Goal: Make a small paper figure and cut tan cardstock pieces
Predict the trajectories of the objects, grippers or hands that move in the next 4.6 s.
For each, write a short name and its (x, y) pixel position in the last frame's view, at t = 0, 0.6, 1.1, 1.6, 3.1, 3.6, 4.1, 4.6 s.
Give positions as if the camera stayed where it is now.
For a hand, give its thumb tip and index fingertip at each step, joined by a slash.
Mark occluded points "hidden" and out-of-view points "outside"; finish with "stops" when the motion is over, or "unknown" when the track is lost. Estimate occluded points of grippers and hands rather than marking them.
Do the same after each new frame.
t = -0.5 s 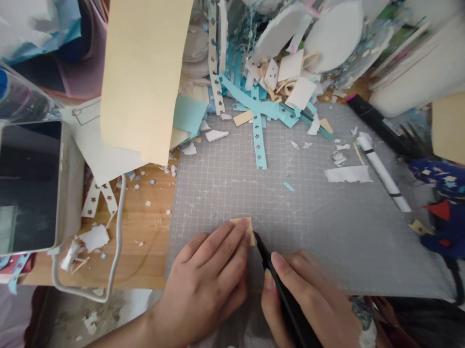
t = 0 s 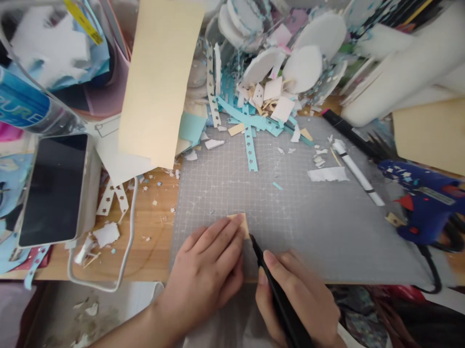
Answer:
black utility knife: (280, 295) (302, 295) (288, 275) (285, 273) (312, 219) (325, 200) stops
small tan cardstock piece: (240, 226) (240, 227) (240, 225) (240, 225) (241, 231) (235, 229) (237, 235) (246, 280)
left hand: (238, 255)/(249, 229) (238, 254)/(250, 230) (239, 253)/(249, 230) (239, 253)/(250, 230) (233, 235)/(249, 232) (225, 224)/(238, 216) (228, 227)/(235, 229) (255, 299)/(216, 284)
right hand: (266, 269)/(257, 257) (266, 257)/(269, 241) (268, 254)/(258, 249) (267, 253)/(257, 249) (319, 196)/(298, 174) (323, 237)/(310, 217) (315, 250)/(292, 239) (256, 287)/(250, 289)

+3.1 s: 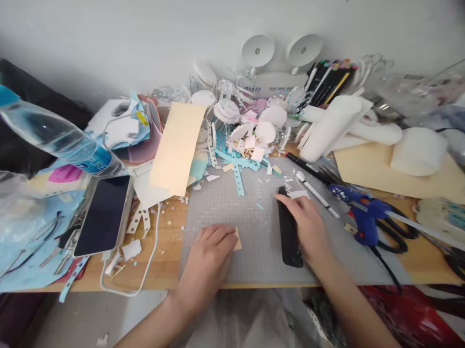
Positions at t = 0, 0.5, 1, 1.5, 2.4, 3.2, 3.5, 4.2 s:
black utility knife: (288, 230) (293, 213) stops
small tan cardstock piece: (235, 240) (232, 241) (233, 243) (234, 256) (244, 266) (256, 248) (245, 252) (247, 293)
left hand: (230, 243)/(242, 241) (224, 237)/(233, 230) (226, 238)/(231, 238) (236, 258)/(216, 259) (236, 257)/(237, 264) (172, 211)/(177, 212) (231, 260)/(233, 243) outside/(262, 258)
right hand: (290, 211)/(275, 197) (291, 239)/(278, 223) (290, 251)/(272, 243) (241, 263)/(238, 266) (254, 261)/(253, 271) (266, 244)/(266, 248) (254, 248)/(256, 257) (250, 272)/(248, 276)

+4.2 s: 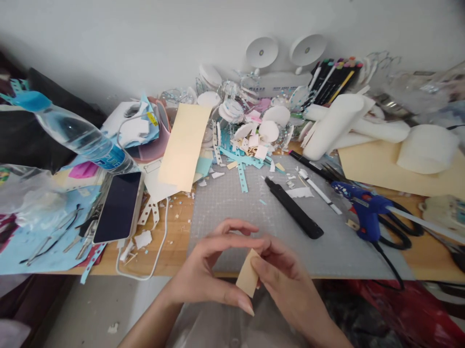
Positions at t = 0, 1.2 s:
small tan cardstock piece: (248, 274) (241, 311)
left hand: (255, 324)/(262, 244) outside/(254, 284)
right hand: (251, 256)/(250, 261) (249, 300)/(236, 310)

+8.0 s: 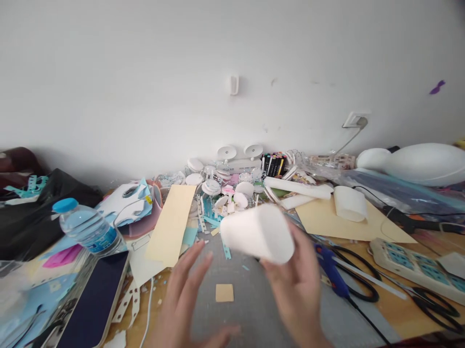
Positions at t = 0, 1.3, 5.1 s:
white tissue roll: (256, 233) (180, 315) (286, 212)
right hand: (263, 253)/(280, 221) (332, 268)/(335, 258) unknown

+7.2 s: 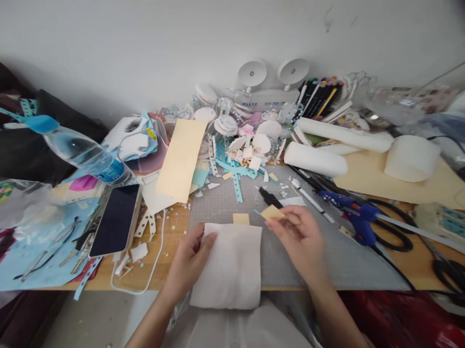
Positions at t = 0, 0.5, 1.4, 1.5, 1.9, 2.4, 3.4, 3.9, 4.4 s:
small tan cardstock piece: (272, 214) (252, 270) (258, 277) (264, 265) (284, 244) (250, 237) (237, 230) (237, 235) (229, 235)
small tan cardstock piece: (241, 219) (241, 219) (241, 219) (241, 219) (242, 212) (224, 196) stops
white tissue sheet: (228, 265) (243, 293) (248, 305) (251, 293) (265, 270) (247, 259) (244, 252) (252, 253) (244, 252)
left hand: (218, 234)/(207, 249) (241, 257)/(240, 271) (243, 285)/(235, 296) (232, 280)/(229, 290) (245, 240)/(250, 220) (246, 235)/(246, 243) (241, 231)/(232, 229) (235, 238)/(232, 247) (229, 239)/(220, 251)
right hand: (271, 220)/(278, 217) (255, 265)/(263, 273) (265, 273)/(273, 287) (273, 264)/(279, 278) (288, 248)/(283, 255) (256, 240)/(267, 255) (249, 232)/(251, 241) (250, 231)/(255, 243) (241, 230)/(245, 243)

